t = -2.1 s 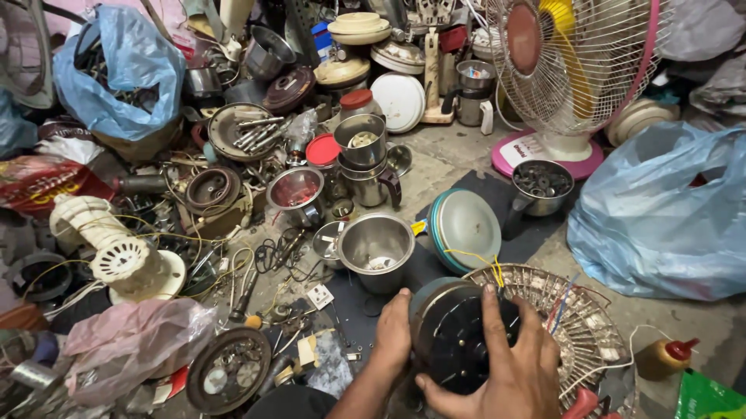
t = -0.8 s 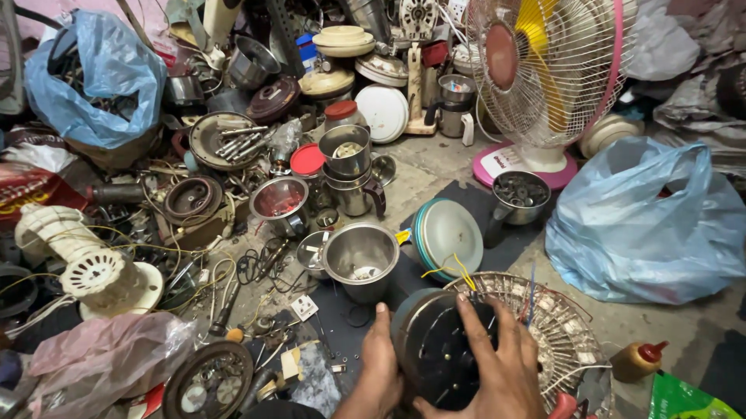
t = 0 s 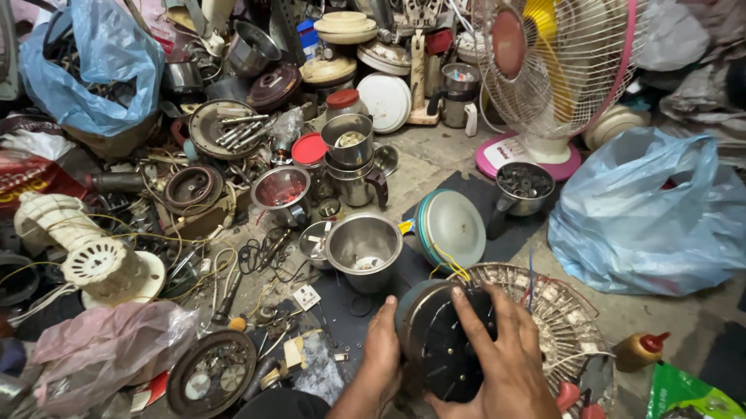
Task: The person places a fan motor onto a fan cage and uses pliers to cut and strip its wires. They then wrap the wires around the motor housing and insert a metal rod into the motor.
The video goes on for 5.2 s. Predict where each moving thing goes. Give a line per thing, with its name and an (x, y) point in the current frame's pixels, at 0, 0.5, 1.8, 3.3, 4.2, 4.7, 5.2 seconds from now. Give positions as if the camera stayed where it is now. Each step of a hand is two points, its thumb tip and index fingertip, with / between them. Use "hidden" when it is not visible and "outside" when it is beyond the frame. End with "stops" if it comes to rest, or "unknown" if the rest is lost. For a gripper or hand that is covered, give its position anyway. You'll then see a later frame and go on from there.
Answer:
dark green fan motor with yellow wires: (446, 338) (445, 338) (433, 324) (499, 352) (491, 345) (493, 349) (502, 347)
left hand: (389, 300)/(413, 304) (387, 298)/(410, 297) (412, 346)/(395, 316) outside/(456, 360) (399, 250)/(404, 249) (410, 302)/(415, 301) (405, 305)/(411, 305)
right hand: (438, 395)/(457, 291) (432, 393)/(460, 293) (471, 309)/(482, 300) (478, 328)/(562, 298) (483, 370)/(547, 297) (495, 375)/(557, 312) (498, 377)/(565, 315)

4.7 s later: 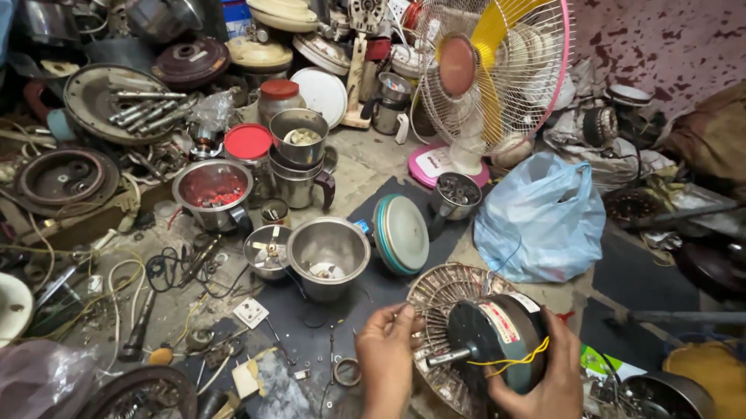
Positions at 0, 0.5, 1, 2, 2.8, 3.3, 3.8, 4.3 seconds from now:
long thin metal bolt: (427, 310) (429, 310) (429, 310) (431, 310) (436, 313) (442, 300) stops
left hand: (408, 309)/(410, 308) (403, 312)/(406, 312) (405, 314)/(406, 314) (403, 308)/(403, 313) (413, 312)/(416, 315) (427, 296)/(429, 304) stops
right hand: (497, 368)/(552, 310) (496, 369)/(553, 312) (495, 370)/(557, 318) (495, 375)/(556, 322) stops

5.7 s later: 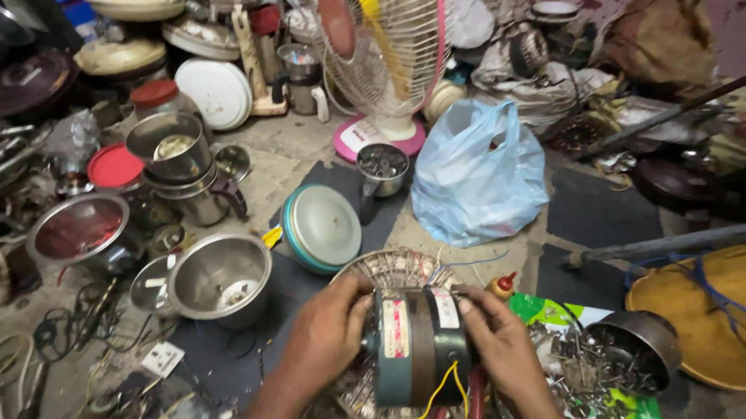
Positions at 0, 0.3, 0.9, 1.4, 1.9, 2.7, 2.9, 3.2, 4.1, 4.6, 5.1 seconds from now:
dark green fan motor with yellow wires: (420, 346) (430, 334) (432, 328) (432, 328) (432, 328) (432, 328) (432, 328) (432, 328) (398, 341) stops
left hand: (363, 302)/(364, 288) (292, 288)/(301, 271) (177, 283)/(180, 277) (101, 286)/(107, 280) (59, 304)/(70, 293) (63, 303)/(70, 293) (69, 302)/(76, 293) (163, 301)/(161, 286) (386, 303)/(366, 287) (381, 300)/(358, 286) (379, 301)/(356, 291)
right hand: (463, 304)/(457, 289) (482, 290)/(477, 284) outside outside (238, 383)/(244, 378) (244, 381)/(247, 379) (241, 388)/(245, 381) (273, 351)/(277, 349) (458, 291)/(449, 279) (454, 296)/(445, 282) (512, 291)/(501, 277)

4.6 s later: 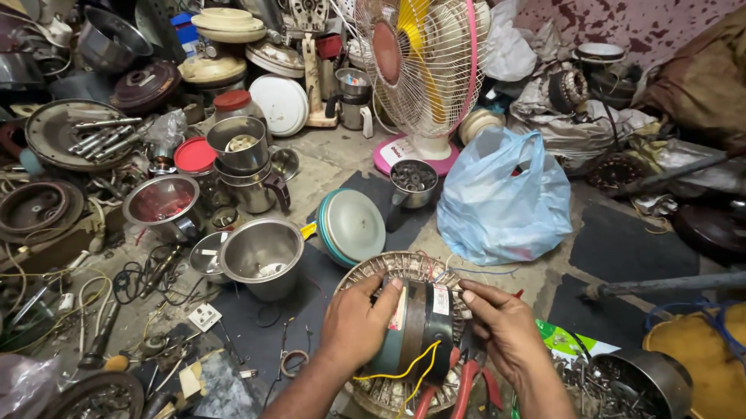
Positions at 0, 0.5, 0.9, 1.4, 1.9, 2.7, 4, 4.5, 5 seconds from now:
right hand: (465, 297)/(459, 285) (525, 307)/(517, 294) (484, 291)/(481, 285) (474, 298)/(471, 289) (490, 281)/(470, 277) (479, 290)/(475, 271) (482, 291)/(472, 264) (484, 288)/(472, 266) (474, 292)/(470, 265)

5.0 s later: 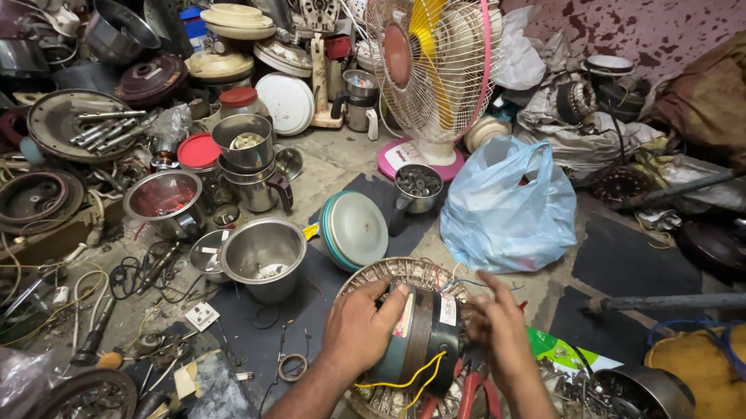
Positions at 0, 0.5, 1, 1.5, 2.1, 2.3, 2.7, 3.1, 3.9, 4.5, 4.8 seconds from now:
dark green fan motor with yellow wires: (415, 336) (420, 339) (436, 334) (437, 330) (441, 332) (439, 331) (439, 331) (437, 330) (416, 322) stops
long thin metal bolt: (228, 343) (228, 343) (228, 343) (228, 343) (228, 343) (228, 343) (228, 343) (228, 343) (221, 322) hidden hidden
left hand: (403, 289)/(385, 282) (405, 291)/(388, 286) (406, 288)/(390, 279) (406, 291)/(390, 282) (407, 292)/(394, 282) (406, 290)/(394, 281) (409, 292)/(396, 284) (407, 293)/(396, 283) (240, 352)/(245, 350) (219, 324)/(212, 321) (219, 317)/(222, 311)
right hand: (478, 302)/(474, 274) (468, 294)/(463, 274) (471, 290)/(467, 269) (476, 290)/(469, 271) (478, 291)/(473, 277) (479, 294)/(473, 298) (480, 291)/(471, 304) (479, 290)/(471, 299) (266, 351)/(255, 336) (288, 362)/(297, 356) (427, 380)/(433, 380)

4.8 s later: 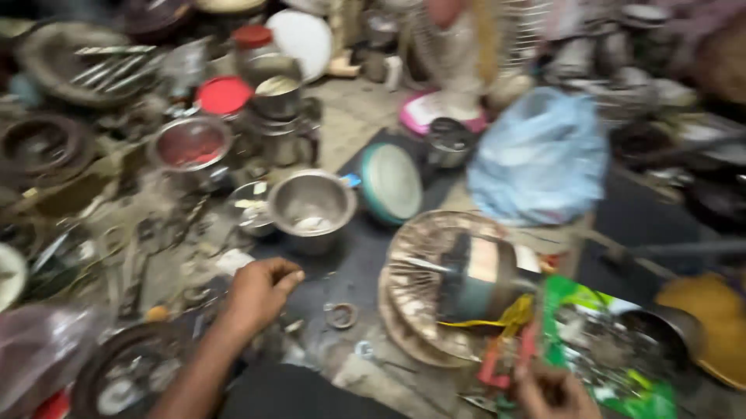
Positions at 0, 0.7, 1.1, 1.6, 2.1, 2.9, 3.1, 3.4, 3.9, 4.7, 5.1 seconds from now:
dark green fan motor with yellow wires: (487, 282) (487, 282) (487, 282) (487, 282) (487, 282) (530, 255) (534, 254) (530, 261) (531, 264) (531, 264) (529, 272)
left hand: (301, 278)/(301, 272) (485, 374)/(483, 353) (485, 375)/(484, 356) outside (513, 411)/(488, 376) (595, 322)/(513, 264) (617, 301)/(513, 262) (592, 319)/(511, 254) (580, 330)/(515, 257) (579, 329)/(503, 251) (579, 332)/(494, 236)
right hand: (519, 355)/(522, 355) (565, 366)/(561, 366) (550, 357)/(542, 363) (535, 416)/(520, 409) (561, 400)/(568, 396) (565, 346)/(564, 337) (565, 343)/(563, 335) (587, 341)/(583, 328) (568, 349)/(564, 336) (540, 349)/(577, 313) (547, 346)/(580, 308)

